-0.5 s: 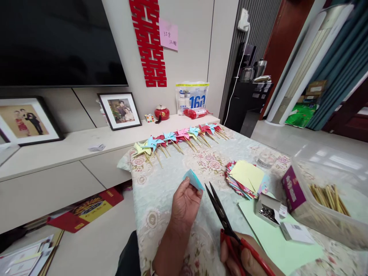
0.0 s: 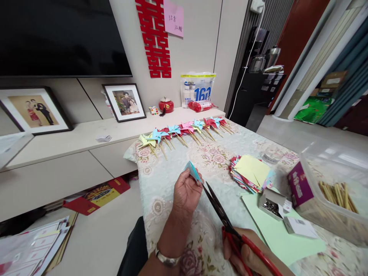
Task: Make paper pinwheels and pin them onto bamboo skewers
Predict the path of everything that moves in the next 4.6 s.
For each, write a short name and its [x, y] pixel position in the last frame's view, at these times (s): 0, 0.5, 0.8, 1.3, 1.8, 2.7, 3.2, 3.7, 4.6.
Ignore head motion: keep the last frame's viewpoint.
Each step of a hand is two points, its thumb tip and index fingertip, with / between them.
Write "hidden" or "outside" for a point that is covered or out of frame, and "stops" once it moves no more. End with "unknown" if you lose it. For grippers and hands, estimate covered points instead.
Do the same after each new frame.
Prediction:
red-handled scissors: hidden [233, 227] [255, 213] [238, 174] [242, 184] hidden hidden [233, 222] hidden
light blue paper square: [194, 172] [197, 175] [216, 183] [220, 183] [225, 197] [196, 171] [196, 171] [203, 174] [196, 171]
left hand: [190, 169]/[190, 170] [196, 170]/[194, 172] [214, 177]/[212, 180] [222, 185]/[217, 185] [227, 188]/[226, 182] [195, 167]/[191, 168] [195, 167]/[190, 168] [203, 171]/[197, 170] [195, 168]/[191, 168]

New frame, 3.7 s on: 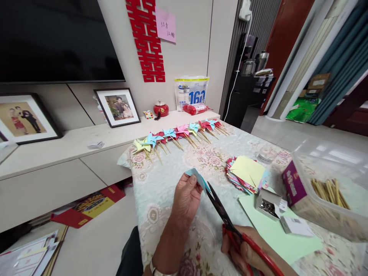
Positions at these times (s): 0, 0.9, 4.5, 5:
red-handled scissors: [230, 226] hidden hidden [187, 178]
light blue paper square: [199, 178] [192, 175] [201, 193] [198, 234]
left hand: [198, 175]/[193, 174] [190, 172]/[186, 172] [196, 186]/[195, 185] [195, 241]/[199, 231]

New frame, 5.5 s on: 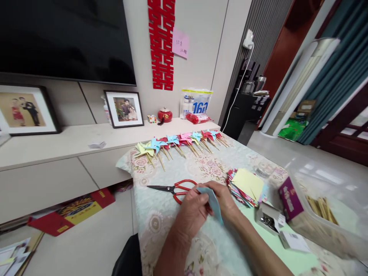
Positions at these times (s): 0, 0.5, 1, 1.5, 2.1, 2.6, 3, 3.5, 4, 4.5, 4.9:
light blue paper square: [212, 201] [222, 207] [228, 203] [223, 205] [216, 198] [224, 212] [227, 209] [227, 210] [228, 212] [232, 200] [227, 202]
left hand: [210, 195]/[207, 195] [223, 200]/[217, 202] [227, 200]/[224, 189] [224, 199]/[218, 192] [216, 196]/[210, 191] [223, 202]/[217, 201] [223, 202]/[216, 197] [224, 202]/[217, 198] [227, 205]/[219, 202] [239, 220]/[227, 195] [230, 203]/[223, 192]
right hand: [208, 187]/[206, 191] [225, 197]/[224, 196] [232, 195]/[229, 196] [229, 195]/[222, 195] [223, 201]/[219, 186] [223, 201]/[226, 207] [235, 192]/[229, 204] [235, 197]/[235, 208] [227, 207]/[224, 200] [230, 198]/[229, 192] [231, 197]/[229, 191]

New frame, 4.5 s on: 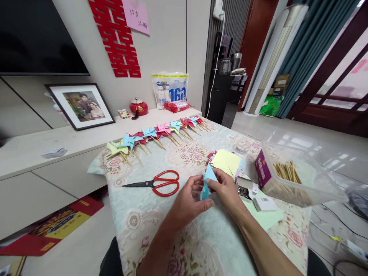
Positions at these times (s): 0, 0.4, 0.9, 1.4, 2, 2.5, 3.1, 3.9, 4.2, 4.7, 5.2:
light blue paper square: [208, 182] [201, 186] [200, 188] [201, 188] [194, 184] [192, 181] [196, 178] [204, 206] [202, 194] [201, 187] [203, 207]
left hand: [213, 200]/[204, 178] [203, 186]/[199, 177] [199, 186]/[195, 178] [202, 188]/[199, 178] [195, 182]/[190, 174] [193, 179]/[187, 174] [198, 184]/[198, 177] [202, 197]/[200, 190] [198, 189]/[195, 185] [201, 189]/[199, 181] [196, 193]/[198, 190]
right hand: [205, 180]/[205, 176] [204, 180]/[204, 174] [202, 183]/[200, 176] [200, 185]/[202, 179] [205, 176]/[203, 176] [204, 178]/[201, 176] [208, 176]/[210, 164] [206, 188]/[200, 172] [211, 174]/[208, 165] [205, 182]/[204, 169] [205, 201]/[196, 182]

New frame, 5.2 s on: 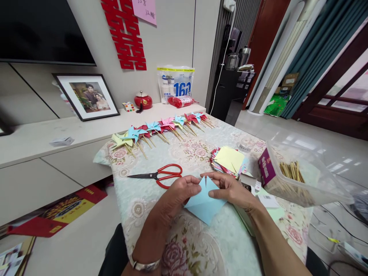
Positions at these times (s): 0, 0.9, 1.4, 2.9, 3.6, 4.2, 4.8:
light blue paper square: [206, 200] [203, 187] [192, 172] [196, 171] [195, 172] [193, 173] [196, 171]
left hand: [200, 186]/[202, 184] [205, 183]/[205, 179] [194, 172]/[192, 171] [197, 175]/[194, 172] [198, 175]/[194, 172] [194, 173]/[190, 171] [197, 174]/[193, 171]
right hand: [209, 195]/[200, 176] [206, 179]/[207, 161] [201, 182]/[199, 181] [200, 181]/[202, 187] [200, 183]/[199, 184] [201, 187]/[196, 188] [201, 184]/[202, 189]

